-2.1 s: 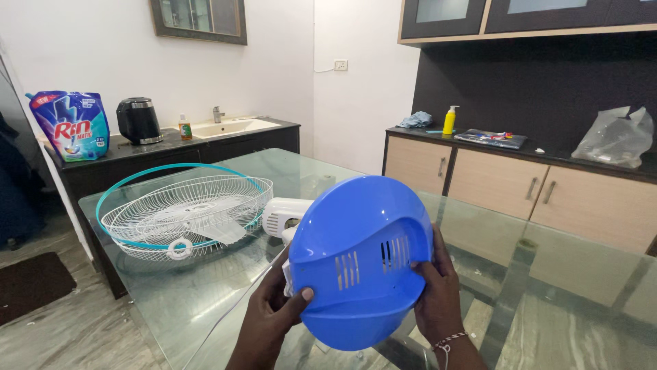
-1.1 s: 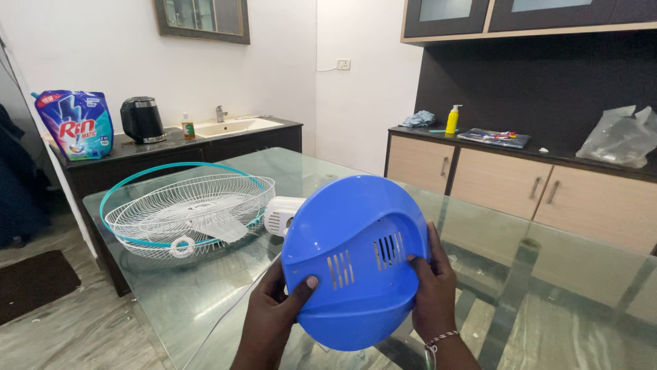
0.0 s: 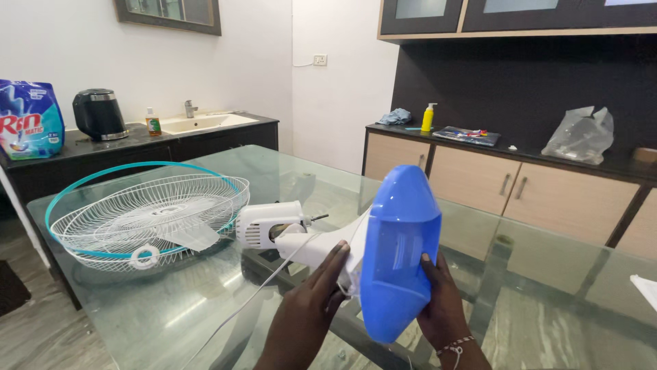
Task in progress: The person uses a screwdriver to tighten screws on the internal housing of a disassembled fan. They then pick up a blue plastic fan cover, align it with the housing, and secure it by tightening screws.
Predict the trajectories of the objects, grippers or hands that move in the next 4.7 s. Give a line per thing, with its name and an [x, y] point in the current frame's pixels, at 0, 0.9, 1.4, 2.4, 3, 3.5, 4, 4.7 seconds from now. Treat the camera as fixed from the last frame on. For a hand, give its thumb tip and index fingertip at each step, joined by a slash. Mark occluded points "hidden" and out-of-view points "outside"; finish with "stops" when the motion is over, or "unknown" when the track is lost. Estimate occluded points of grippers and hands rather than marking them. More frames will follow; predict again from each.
blue round plastic fan base cover: [402, 253] [453, 288] [455, 312] [452, 320] [511, 336] [480, 282] [463, 274] [404, 257]
white fan body with motor housing: [308, 245] [331, 251] [339, 261] [333, 265] [322, 257] stops
left hand: [346, 293]/[344, 244] [347, 300]/[352, 260] [373, 293]/[318, 264] [329, 251]/[324, 254] [306, 240]/[310, 240] [304, 241]/[310, 242] [317, 241]/[313, 239] [314, 241]/[314, 241]
right hand: [424, 254]/[418, 236] [479, 259]/[472, 244] [465, 260]/[454, 246] [458, 264]/[444, 251] [486, 258]/[468, 246] [552, 295]/[540, 294] [458, 309]/[480, 300] [395, 334]/[398, 316]

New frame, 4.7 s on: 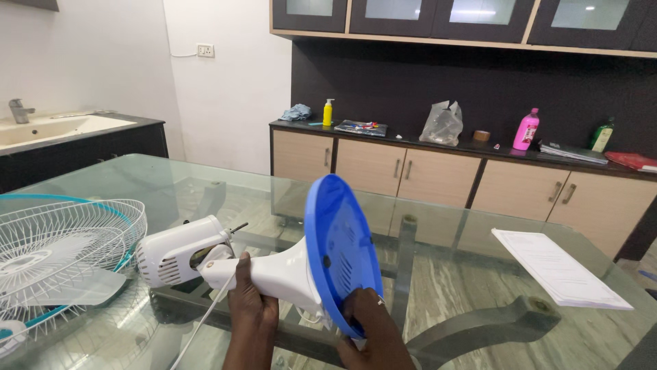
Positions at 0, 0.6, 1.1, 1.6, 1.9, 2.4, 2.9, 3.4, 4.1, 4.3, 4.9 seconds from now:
blue round plastic fan base cover: [344, 257] [354, 275] [389, 243] [392, 235] [431, 239] [359, 295] [331, 288] [336, 290] [327, 303] [336, 302] [324, 295]
white fan body with motor housing: [251, 271] [250, 268] [249, 269] [253, 265] [252, 264] [235, 259] [240, 267] [243, 270] [239, 274] [241, 273] [220, 281]
left hand: [245, 257]/[243, 255] [236, 255]/[240, 255] [238, 253]/[240, 254] [230, 251]/[244, 255] [228, 250]/[243, 253] [224, 250]/[243, 259] [224, 249]/[235, 250] [224, 253]/[237, 258] [228, 258]/[241, 265] [222, 256]/[238, 260] [249, 285]/[278, 285]
right hand: [347, 334]/[347, 316] [342, 353]/[344, 333] [409, 287]/[407, 255] [419, 300]/[417, 265] [457, 285]/[455, 267] [430, 277]/[433, 276] [391, 251]/[385, 239] [341, 290]/[373, 222] [350, 273]/[359, 240] [360, 271]/[371, 238] [347, 265]/[361, 230]

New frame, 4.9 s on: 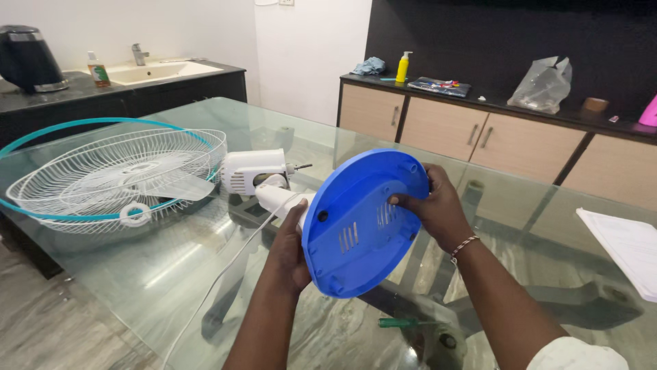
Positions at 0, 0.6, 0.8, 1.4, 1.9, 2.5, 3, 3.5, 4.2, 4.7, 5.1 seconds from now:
blue round plastic fan base cover: [365, 223] [352, 227] [344, 231] [349, 233] [353, 224] [384, 218] [359, 221] [342, 219] [347, 200] [339, 192] [346, 200]
white fan body with motor housing: [279, 197] [260, 195] [259, 191] [256, 197] [262, 198] [288, 197] [272, 194] [260, 192] [263, 186] [256, 184] [261, 185]
left hand: [302, 203]/[327, 211] [276, 201]/[315, 209] [292, 208]/[314, 210] [267, 210]/[288, 211] [282, 227]/[286, 205] [352, 253]/[321, 200] [317, 255]/[292, 208] [308, 253]/[280, 209] [307, 236]/[276, 197] [300, 234]/[266, 192] [305, 242]/[277, 210]
right hand: [389, 199]/[408, 171] [377, 202]/[397, 173] [372, 206]/[397, 177] [374, 207]/[398, 184] [380, 200]/[395, 178] [410, 195]/[403, 193] [399, 199]/[389, 193] [383, 186]/[375, 180] [387, 170]/[378, 178] [376, 192]/[367, 186] [377, 200]/[369, 192]

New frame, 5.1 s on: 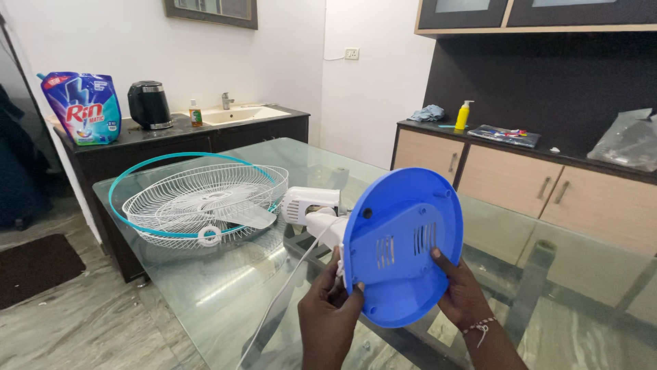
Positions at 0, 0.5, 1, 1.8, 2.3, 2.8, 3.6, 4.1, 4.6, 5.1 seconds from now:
blue round plastic fan base cover: [403, 248] [409, 252] [397, 261] [372, 271] [372, 269] [372, 268] [374, 268] [381, 273] [375, 276] [376, 274]
white fan body with motor housing: [324, 225] [323, 227] [315, 233] [312, 220] [308, 224] [306, 224] [310, 222] [308, 234] [301, 243] [302, 235]
left hand: [361, 285]/[336, 250] [365, 282]/[342, 245] [350, 274]/[329, 268] [336, 286]/[304, 255] [336, 289]/[310, 261] [338, 296]/[311, 263] [341, 297]/[316, 271] [353, 305]/[324, 273] [348, 307]/[320, 275] [349, 307]/[317, 273]
right hand: [435, 251]/[426, 241] [438, 257]/[432, 248] [430, 262]/[427, 248] [410, 274]/[409, 256] [411, 274]/[409, 259] [411, 273]/[408, 262] [441, 305]/[443, 288] outside outside outside

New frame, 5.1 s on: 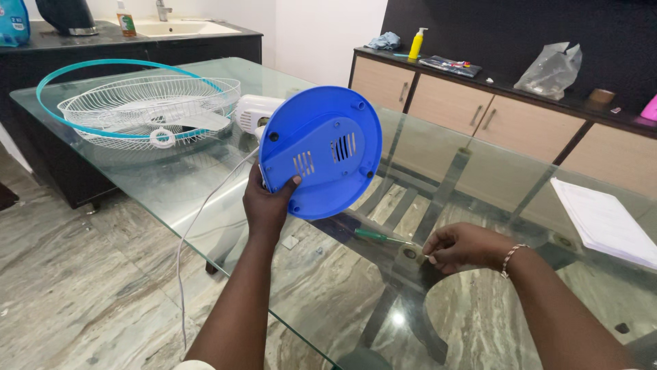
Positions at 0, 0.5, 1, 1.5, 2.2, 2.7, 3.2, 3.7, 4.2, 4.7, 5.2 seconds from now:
green-handled screwdriver: [376, 236] [376, 236] [376, 236] [376, 236] [376, 236] [376, 236] [376, 236] [360, 224] [342, 209] [319, 191] [312, 197]
small metal screw: [423, 257] [419, 244] [296, 177] [271, 173] stops
left hand: [298, 178]/[271, 155] [300, 177]/[271, 153] [294, 179]/[265, 155] [286, 180]/[270, 160] [283, 181]/[265, 157] [280, 179]/[263, 155] [282, 179]/[263, 155] [294, 182]/[272, 164] stops
right hand: [433, 259]/[428, 257] [423, 247]/[420, 244] [299, 177]/[298, 176] [275, 175]/[276, 175] [267, 176]/[272, 174] [267, 179]/[272, 178] [271, 181]/[274, 176] [354, 237]/[352, 224] [347, 220]/[343, 214] [337, 184]/[338, 183] [310, 202]/[310, 206]

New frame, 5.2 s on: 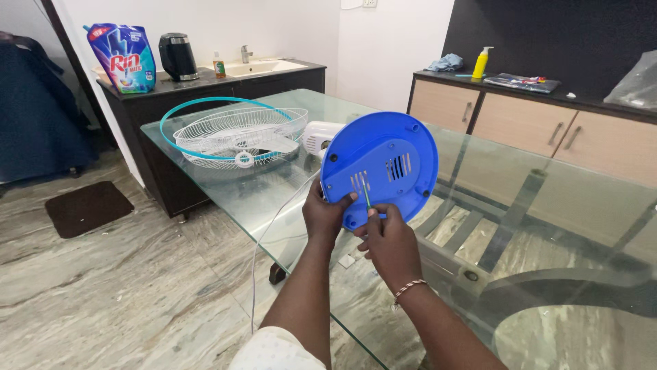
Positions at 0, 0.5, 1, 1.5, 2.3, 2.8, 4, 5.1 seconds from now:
green-handled screwdriver: [370, 206] [343, 206] [341, 207] [343, 208] [345, 209] [342, 206] [341, 203] [339, 200]
left hand: [356, 196]/[331, 177] [350, 194]/[325, 174] [347, 195]/[325, 173] [346, 192]/[326, 173] [346, 193]/[327, 173] [345, 193]/[326, 175] [346, 197]/[325, 177] [340, 195]/[324, 177]
right hand: [368, 211]/[367, 215] [348, 215]/[345, 204] [346, 212]/[343, 203] [347, 213]/[344, 204] [343, 211]/[343, 203] [339, 208]/[344, 204] [333, 204]/[345, 202] [336, 202]/[343, 202]

